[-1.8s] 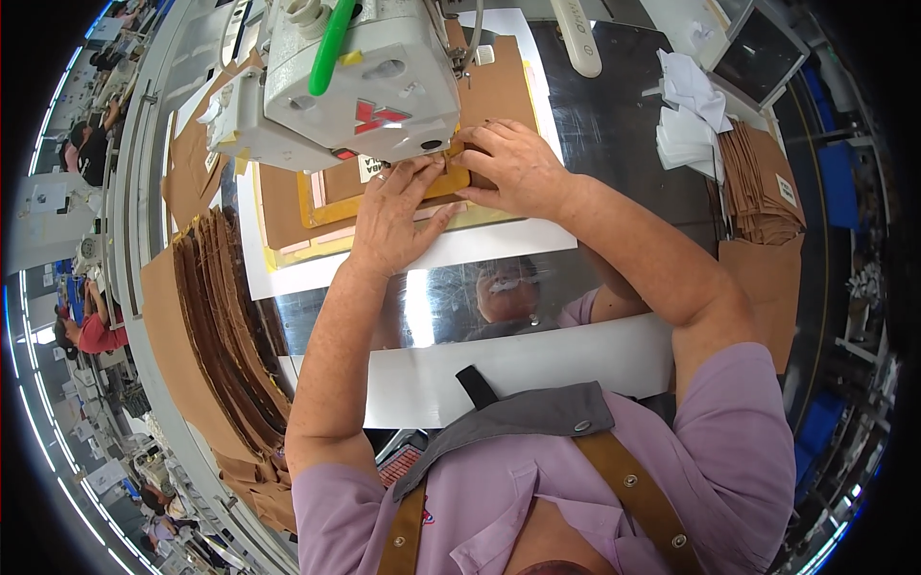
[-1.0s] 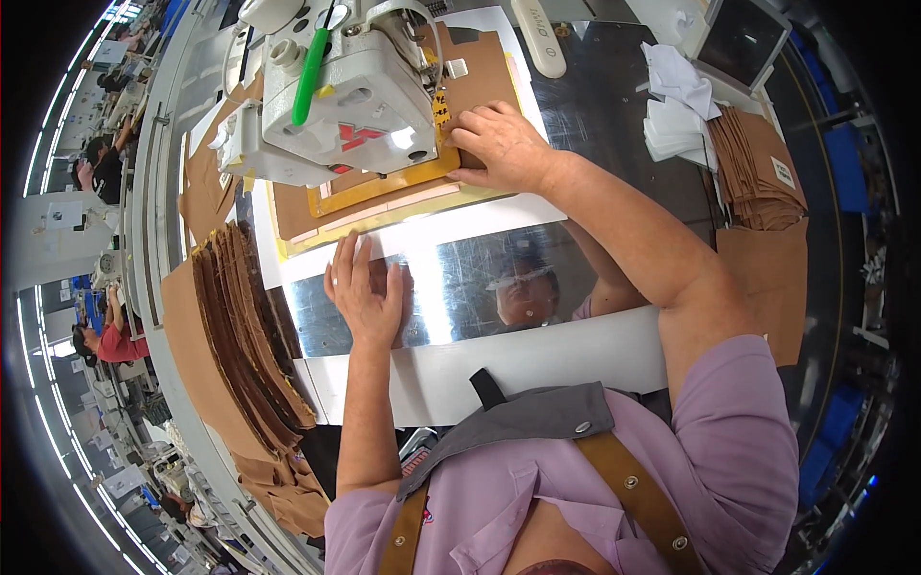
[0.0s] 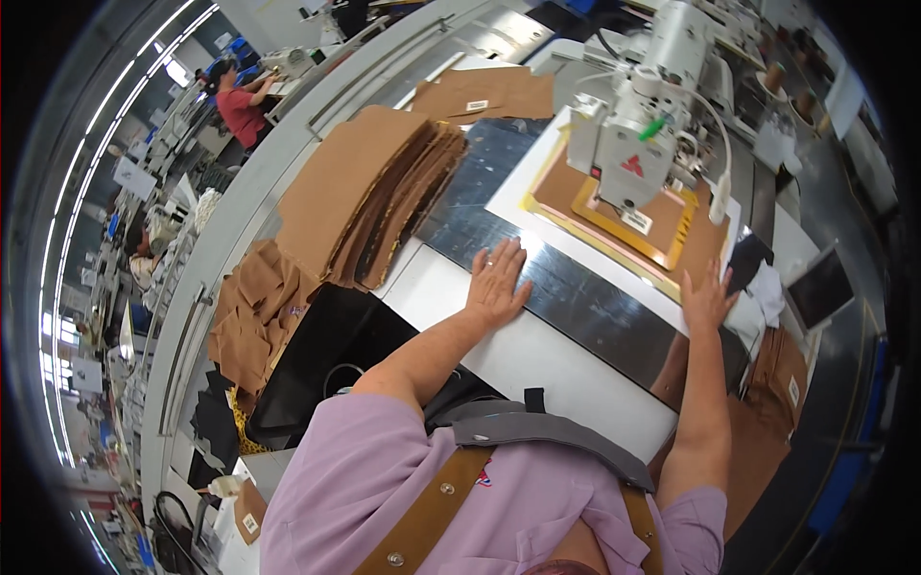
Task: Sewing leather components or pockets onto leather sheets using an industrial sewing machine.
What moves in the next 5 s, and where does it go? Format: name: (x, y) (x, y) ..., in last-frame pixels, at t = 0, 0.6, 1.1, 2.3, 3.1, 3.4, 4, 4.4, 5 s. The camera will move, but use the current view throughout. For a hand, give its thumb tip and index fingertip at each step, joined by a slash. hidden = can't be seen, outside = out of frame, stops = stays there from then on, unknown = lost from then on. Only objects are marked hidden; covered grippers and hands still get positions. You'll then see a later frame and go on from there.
brown panel with sewn labelled pocket: (633, 213) (633, 213) (667, 250) (717, 475) (722, 464) stops
thin white translucent strip: hidden hidden hidden hidden (739, 311) (735, 307) (696, 296) (626, 266) (633, 263)
left hand: (526, 285)/(521, 251) (559, 216)/(546, 189) (543, 241)/(529, 246) (627, 444)/(636, 420) (509, 315)/(511, 305) (487, 307)/(486, 300) (597, 291)/(598, 278) (589, 243)/(583, 245) (605, 286)/(610, 238)
right hand: (687, 276)/(713, 260) (695, 284)/(714, 271) (691, 329)/(700, 321) (769, 505)/(777, 504) (727, 311)/(737, 312) (737, 307)/(740, 309) (677, 295)/(678, 297) (615, 292)/(640, 272) (618, 282)/(652, 266)

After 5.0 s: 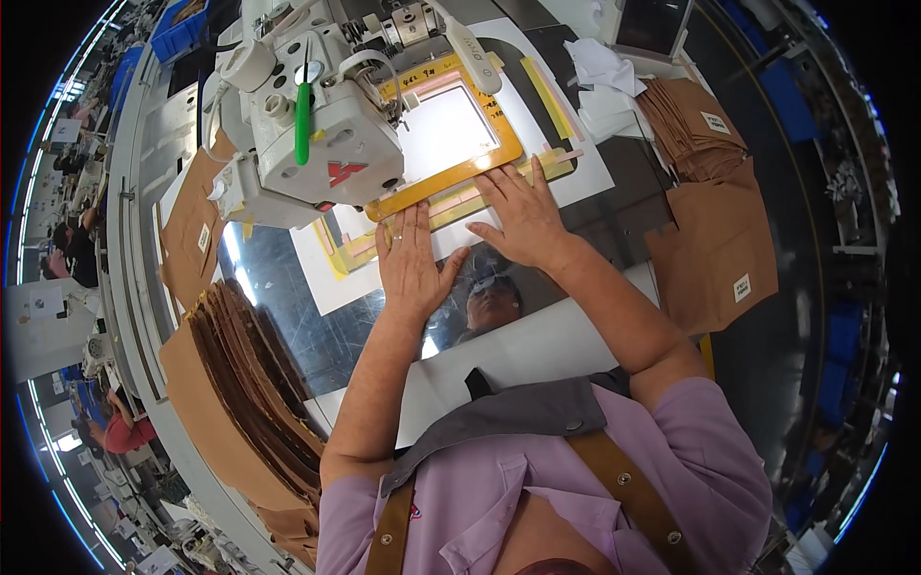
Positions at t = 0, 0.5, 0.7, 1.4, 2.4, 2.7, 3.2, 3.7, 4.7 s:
plain brown panel: (204, 417) (204, 417) (204, 417) (204, 417) (221, 428) (227, 426) (291, 351) (488, 329) (479, 253)
thin white translucent strip: (463, 198) (456, 201) (447, 202) (436, 201) (436, 201) (436, 201) (436, 201) (436, 201) hidden
left hand: (465, 248)/(419, 203) (468, 238)/(416, 199) (468, 231)/(413, 194) (396, 262)/(356, 245) (257, 433)/(253, 433) (236, 444)/(237, 445) (360, 321)/(363, 314) (408, 343)/(371, 323) (360, 227)/(351, 233)
right hand: (470, 226)/(481, 174) (474, 223)/(486, 171) (473, 217)/(484, 162) (505, 163)/(544, 122) (511, 145)/(544, 115) (514, 151)/(545, 119) (503, 294)/(493, 255) (501, 239)/(506, 199) (520, 140)/(526, 142)

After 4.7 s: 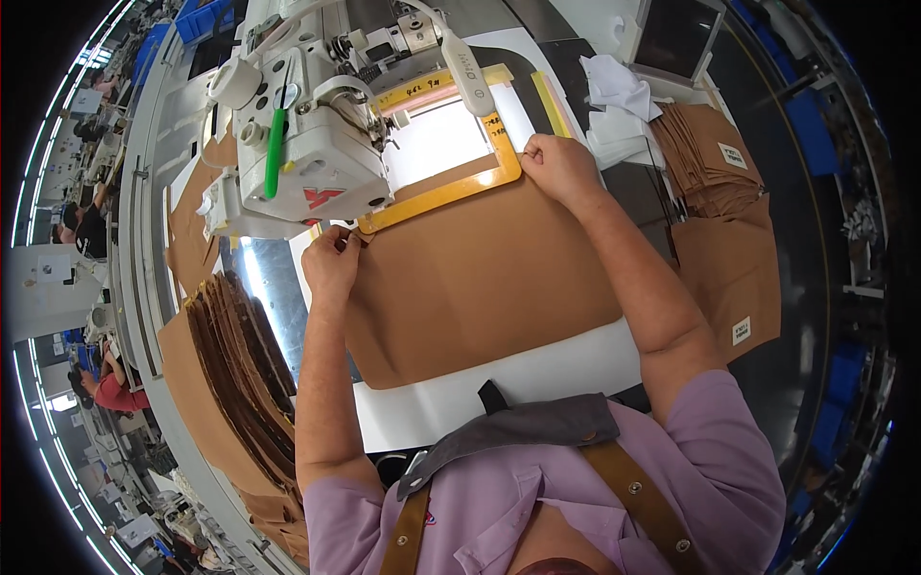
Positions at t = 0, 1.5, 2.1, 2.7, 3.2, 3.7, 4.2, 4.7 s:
plain brown panel: (468, 273) (456, 176) (455, 168) (442, 153) (434, 147) stops
left hand: (355, 234)/(346, 239) (354, 237)/(348, 233) (380, 279)/(348, 248) (376, 276)/(346, 243) (370, 276)/(342, 243) (356, 276)/(332, 248) stops
right hand: (523, 158)/(530, 160) (556, 191)/(559, 148) (552, 194)/(556, 147) (556, 213)/(561, 169) (553, 206)/(563, 164) (548, 204)/(558, 164) unknown

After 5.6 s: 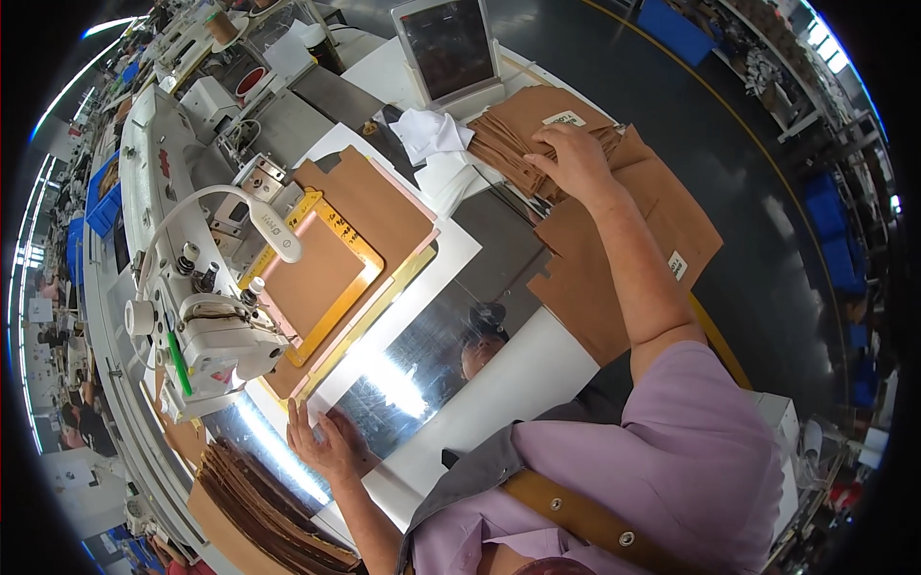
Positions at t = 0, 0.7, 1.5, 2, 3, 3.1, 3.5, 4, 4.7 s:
brown pocket piece with white label: (547, 118) (381, 315) (318, 297) (318, 288) (322, 283) (323, 282) (315, 282) (312, 290) (309, 297)
left hand: (318, 416)/(301, 404) (367, 334)/(359, 320) (255, 313)/(245, 298) (273, 296)/(267, 295) (270, 299)/(262, 296) (271, 293)/(262, 290) (284, 304)/(269, 286) (279, 310)/(263, 286) (327, 377)/(304, 355)
right hand: (531, 155)/(539, 141) (406, 363)/(403, 349) (296, 258)/(298, 253) (314, 235)/(311, 228) (324, 215)/(320, 211) (325, 215)/(321, 211) (323, 245)/(322, 232) (297, 289)/(291, 266) (301, 318)/(281, 293)

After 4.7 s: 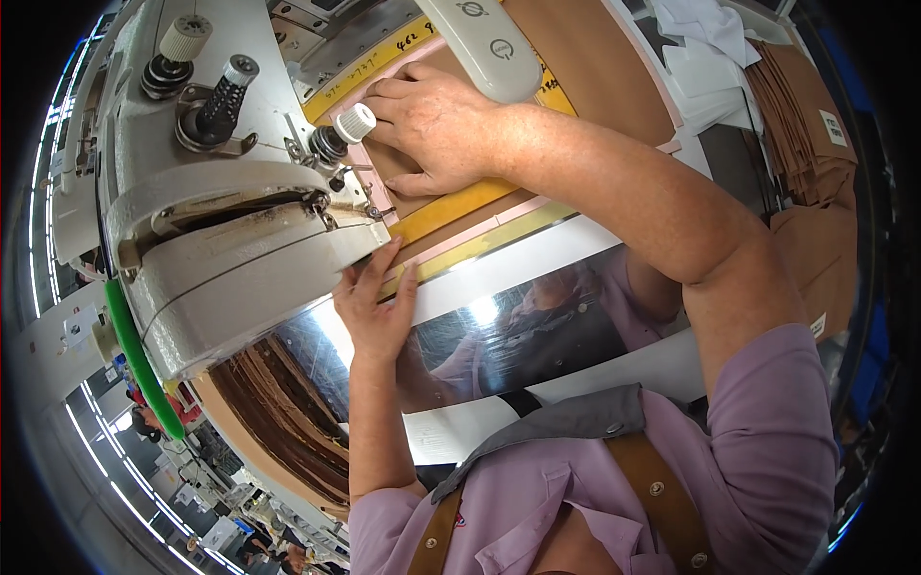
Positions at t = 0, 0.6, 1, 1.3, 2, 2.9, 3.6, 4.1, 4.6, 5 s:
brown pocket piece with white label: (424, 147) (421, 145) (425, 139) (427, 139) (425, 140) (473, 183) (486, 221) (486, 232) (486, 229) (475, 233)
left hand: (417, 270)/(391, 234) (439, 240)/(401, 204) (464, 237)/(410, 196) (469, 235)/(404, 194) (469, 229)/(412, 197) (471, 305)/(430, 259) (491, 350)/(456, 309) (465, 268)/(431, 225) (459, 270)/(419, 219) (445, 274)/(407, 226)
right hand: (397, 174)/(373, 129) (398, 177)/(371, 125) (398, 175)/(362, 119) (395, 174)/(363, 119) (387, 172)/(367, 121) (418, 196)/(394, 170) (448, 250)/(413, 214) (484, 243)/(457, 197) (516, 227)/(513, 163) (530, 217)/(524, 161)

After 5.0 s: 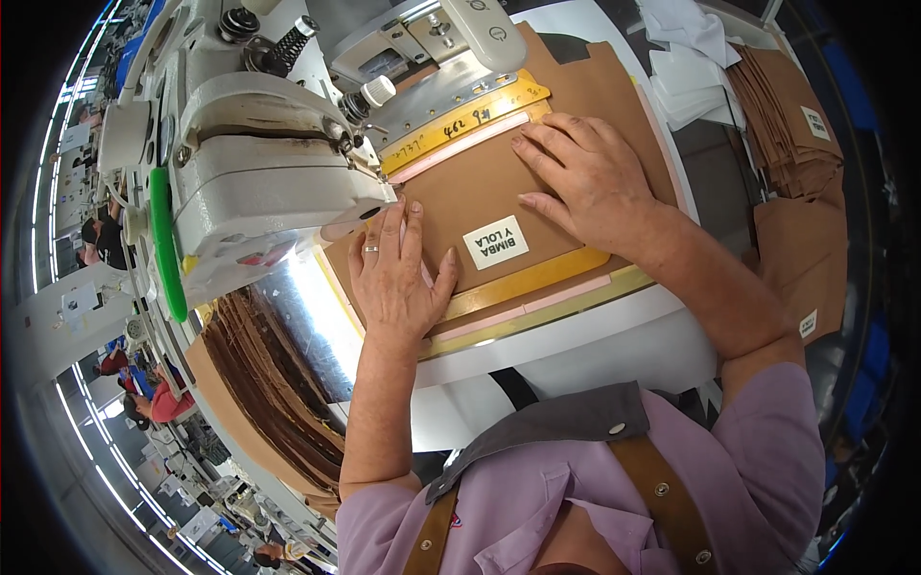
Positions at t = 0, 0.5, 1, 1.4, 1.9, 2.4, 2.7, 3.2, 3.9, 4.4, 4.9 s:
brown pocket piece with white label: (478, 211) (452, 222) (425, 233) (408, 244) (407, 252) (399, 257) (399, 261) (399, 259) (395, 259) stops
left hand: (448, 251)/(415, 204) (420, 263)/(388, 207) (402, 265)/(366, 218) (385, 271)/(350, 231) (382, 271)/(352, 229) (444, 232)/(431, 188) (443, 230)/(425, 180) (445, 229)/(426, 187) (447, 235)/(433, 192) (450, 236)/(429, 192) (455, 265)/(441, 220)
right hand: (529, 198)/(525, 146) (500, 219)/(497, 159) (476, 233)/(470, 171) (459, 243)/(449, 186) (455, 246)/(443, 193) (479, 232)/(462, 191) (490, 153)/(487, 104) (488, 145)/(494, 92) (498, 129)/(506, 119) (494, 309)/(484, 288) (489, 293)/(480, 284)

